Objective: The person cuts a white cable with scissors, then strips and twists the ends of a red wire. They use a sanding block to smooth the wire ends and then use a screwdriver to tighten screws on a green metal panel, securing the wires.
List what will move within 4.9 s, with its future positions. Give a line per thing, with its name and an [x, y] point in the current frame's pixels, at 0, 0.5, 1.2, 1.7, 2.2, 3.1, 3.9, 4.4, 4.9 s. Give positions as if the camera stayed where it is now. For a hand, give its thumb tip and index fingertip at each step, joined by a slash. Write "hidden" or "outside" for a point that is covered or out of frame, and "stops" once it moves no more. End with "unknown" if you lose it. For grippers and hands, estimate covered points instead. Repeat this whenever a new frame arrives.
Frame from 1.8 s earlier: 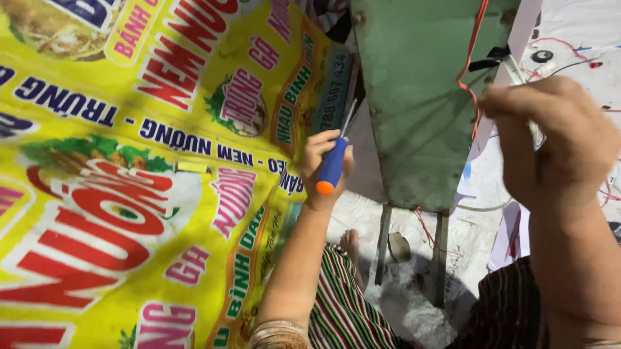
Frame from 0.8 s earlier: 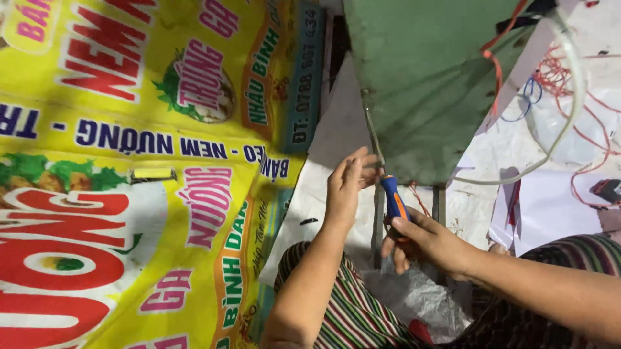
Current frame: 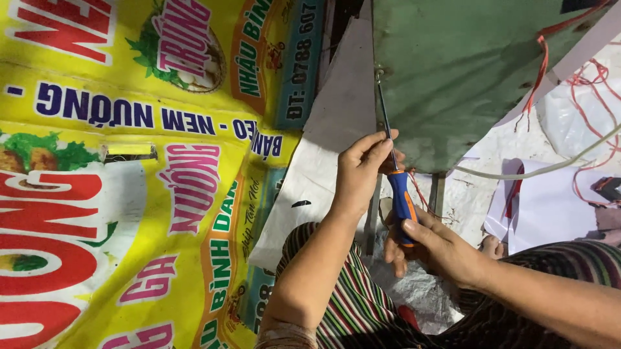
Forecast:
right hand: [409, 221]/[387, 222] [409, 221]/[390, 228] [407, 227]/[398, 221] [416, 228]/[390, 222] [418, 222]/[388, 215] [403, 226]/[391, 219] [403, 216]/[401, 224] [398, 222]/[398, 217] [418, 201]/[388, 208]

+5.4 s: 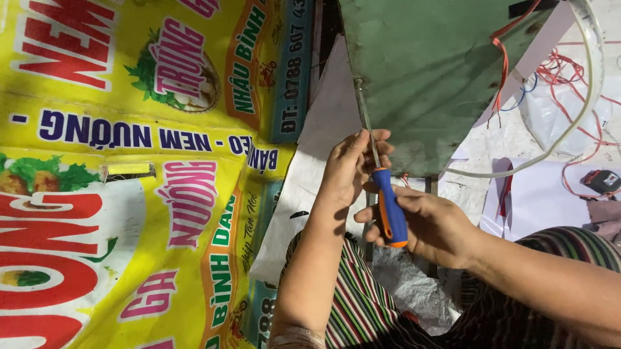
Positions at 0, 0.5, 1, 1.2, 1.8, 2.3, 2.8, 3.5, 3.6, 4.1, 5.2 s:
left hand: [369, 133]/[380, 135] [374, 138]/[372, 145] [366, 134]/[375, 138] [366, 134]/[374, 141] [367, 136]/[390, 136] [368, 136]/[377, 146] [367, 134]/[384, 142] [376, 147]/[383, 148] [378, 148]/[385, 148] [374, 146]/[387, 151] [376, 147]/[378, 151]
right hand: [402, 199]/[369, 191] [393, 204]/[385, 210] [395, 193]/[378, 198] [392, 206]/[385, 216] [394, 202]/[360, 193] [384, 217]/[387, 218] [395, 210]/[371, 216] [395, 204]/[387, 208] [393, 208]/[386, 209] [393, 203]/[374, 206] [395, 196]/[385, 205]

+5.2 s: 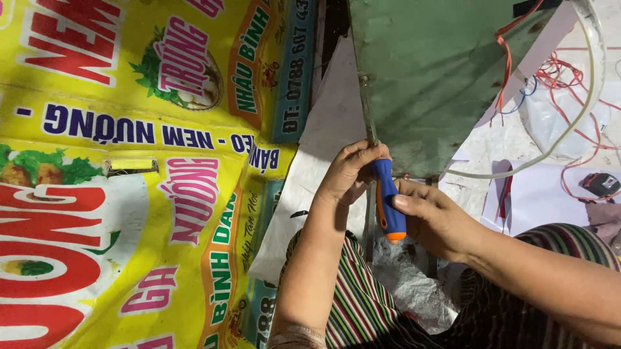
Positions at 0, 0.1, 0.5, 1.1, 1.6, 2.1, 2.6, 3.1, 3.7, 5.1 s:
blue and orange screwdriver: [383, 170] [383, 170] [380, 170] [385, 173] [397, 186] [471, 188] [503, 176] [500, 178] [501, 177] [538, 177]
left hand: [378, 147]/[380, 152] [378, 147]/[380, 151] [379, 144]/[372, 156] [378, 137]/[381, 148] [393, 146]/[398, 154] [475, 154]/[473, 163] [510, 140]/[512, 146] [508, 141]/[507, 150] [509, 140]/[509, 147] [535, 147]/[533, 158]
right hand: [397, 196]/[387, 205] [398, 196]/[384, 203] [399, 191]/[366, 189] [394, 196]/[372, 194] [398, 222]/[382, 208] [455, 212]/[440, 208] [497, 199]/[474, 195] [495, 199]/[472, 194] [496, 199]/[473, 192] [576, 196]/[511, 194]

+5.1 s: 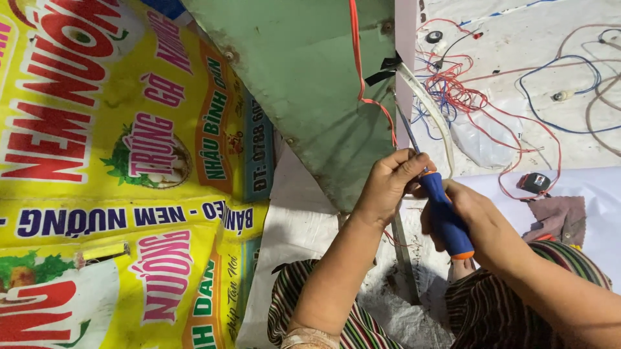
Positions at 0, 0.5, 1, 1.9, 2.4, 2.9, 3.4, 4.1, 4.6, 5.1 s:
blue and orange screwdriver: [432, 184] [429, 180] [430, 178] [432, 178] [425, 188] [419, 200] [417, 197] stops
left hand: [422, 160]/[426, 168] [417, 154]/[425, 165] [417, 153]/[429, 160] [418, 153]/[429, 158] [412, 159]/[424, 159] [402, 158]/[415, 161] [402, 154]/[416, 154] stops
right hand: [455, 195]/[421, 202] [446, 246]/[441, 202] [434, 228]/[452, 195] [429, 221]/[446, 200] [424, 231]/[436, 211] [423, 232]/[421, 223] [419, 232]/[414, 221] stops

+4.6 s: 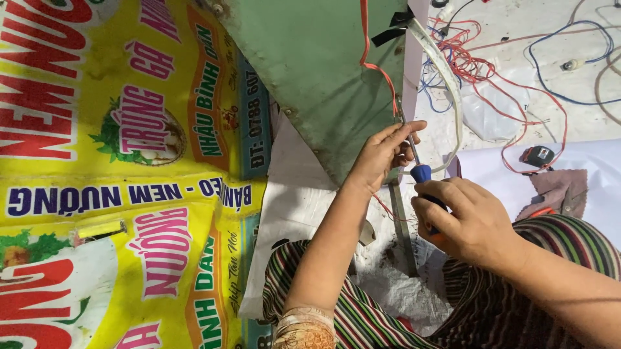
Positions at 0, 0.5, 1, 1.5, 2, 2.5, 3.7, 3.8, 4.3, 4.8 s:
left hand: [407, 128]/[422, 126] [407, 128]/[422, 126] [409, 129]/[424, 127] [409, 129]/[425, 127] [405, 126]/[424, 126] [408, 130]/[416, 140] [416, 131]/[424, 139] [416, 131]/[424, 139] [418, 130]/[425, 136] [416, 128]/[425, 133]
right hand: [425, 209]/[419, 200] [425, 208]/[419, 200] [426, 209]/[420, 198] [426, 211]/[419, 199] [427, 200]/[422, 184] [417, 196]/[412, 176] [426, 176]/[427, 191] [426, 177]/[426, 188] [439, 171]/[416, 176] [438, 169]/[426, 184]

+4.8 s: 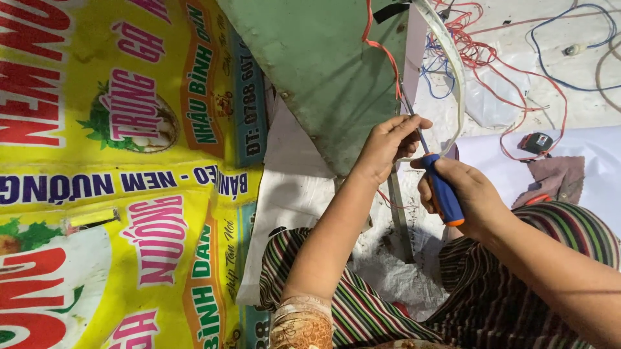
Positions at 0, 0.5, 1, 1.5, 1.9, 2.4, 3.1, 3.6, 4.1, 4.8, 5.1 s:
left hand: [417, 117]/[425, 122] [416, 118]/[426, 123] [413, 118]/[427, 124] [413, 116]/[428, 123] [409, 113]/[423, 116] [409, 113]/[421, 116] [406, 119]/[410, 119] [373, 103]/[372, 98] [403, 118]/[415, 122] [410, 113]/[424, 116] [408, 113]/[421, 118]
right hand: [440, 159]/[428, 174] [424, 171]/[424, 164] [440, 167]/[418, 160] [446, 156]/[419, 158] [432, 168]/[426, 155] [439, 161]/[423, 165] [437, 170]/[416, 170] [423, 176]/[420, 165] [444, 155]/[424, 154] [442, 140]/[411, 146] [432, 153]/[416, 159]

